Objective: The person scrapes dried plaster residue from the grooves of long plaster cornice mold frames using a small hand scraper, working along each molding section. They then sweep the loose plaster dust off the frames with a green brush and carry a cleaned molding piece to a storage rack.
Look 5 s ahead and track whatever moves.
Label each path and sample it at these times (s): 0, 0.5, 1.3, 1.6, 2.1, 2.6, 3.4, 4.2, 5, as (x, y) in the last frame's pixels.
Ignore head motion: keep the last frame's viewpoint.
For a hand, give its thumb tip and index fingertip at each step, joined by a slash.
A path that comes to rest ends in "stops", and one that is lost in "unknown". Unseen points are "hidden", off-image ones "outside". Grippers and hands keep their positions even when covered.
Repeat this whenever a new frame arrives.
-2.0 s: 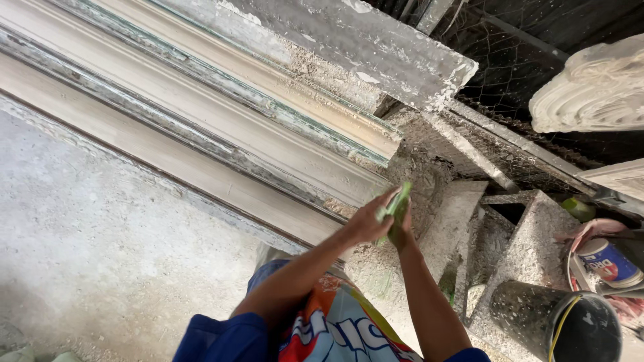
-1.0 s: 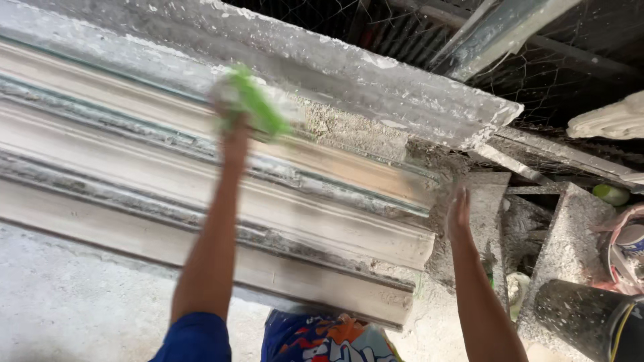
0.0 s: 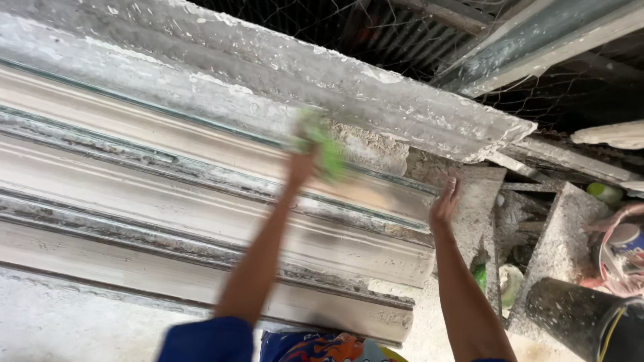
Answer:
green hand brush: (321, 147) (200, 99) (376, 183) (428, 195) (455, 239) (458, 269) (380, 255) outside outside
left hand: (318, 131)/(303, 99) (204, 100)/(167, 83) (379, 161)/(364, 142) (435, 173)/(420, 139) (458, 233)/(460, 198) (462, 249)/(455, 223) (371, 256)/(369, 233) outside outside
right hand: (457, 174)/(453, 162) (460, 176)/(456, 162) (457, 197)/(447, 196) (468, 180)/(455, 181) (470, 204)/(451, 197) (466, 224)/(456, 212) (459, 247)/(450, 223) (125, 315)/(120, 314) outside

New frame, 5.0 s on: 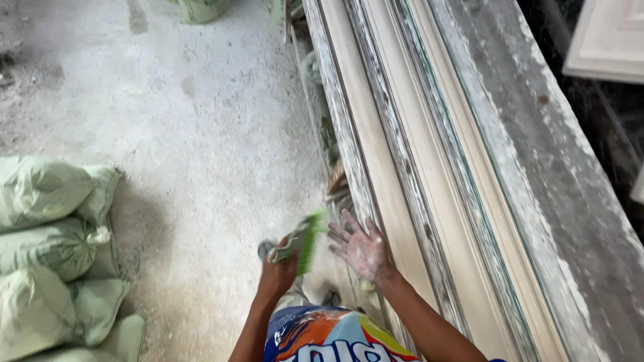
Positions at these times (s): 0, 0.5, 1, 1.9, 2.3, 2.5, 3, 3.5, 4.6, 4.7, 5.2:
green hand brush: (303, 241) (284, 138) (311, 68) outside outside hidden hidden hidden hidden hidden hidden
long white plaster cornice molding: (428, 166) (428, 166) (428, 166) (428, 166) (428, 166) (428, 166) (428, 166) (405, 180) (402, 219) (405, 224) (398, 247)
left hand: (297, 251)/(295, 235) (264, 132)/(269, 124) (308, 47)/(314, 49) outside outside outside (350, 8)/outside outside (387, 78)/(377, 97) (387, 87)/(375, 99) (382, 78)/(375, 82)
right hand: (369, 216)/(341, 210) (316, 120)/(289, 125) (321, 79)/(330, 77) outside outside outside (365, 87)/(381, 90) (385, 122)/(383, 124) (399, 102)/(384, 102) (398, 99)/(384, 101) (451, 312)/(444, 295)

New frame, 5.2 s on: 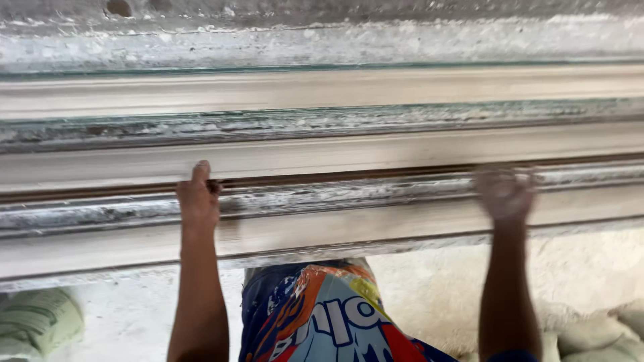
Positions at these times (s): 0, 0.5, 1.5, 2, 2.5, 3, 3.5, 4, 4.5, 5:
long white plaster cornice molding: (402, 154) (403, 144) (242, 68) (492, 71) (531, 208) outside outside outside outside outside
left hand: (205, 163)/(209, 170) (175, 164)/(181, 170) unknown
right hand: (528, 164)/(507, 164) (610, 135)/(621, 143) (377, 288)/(366, 281) (387, 302)/(373, 301) outside outside outside outside outside outside

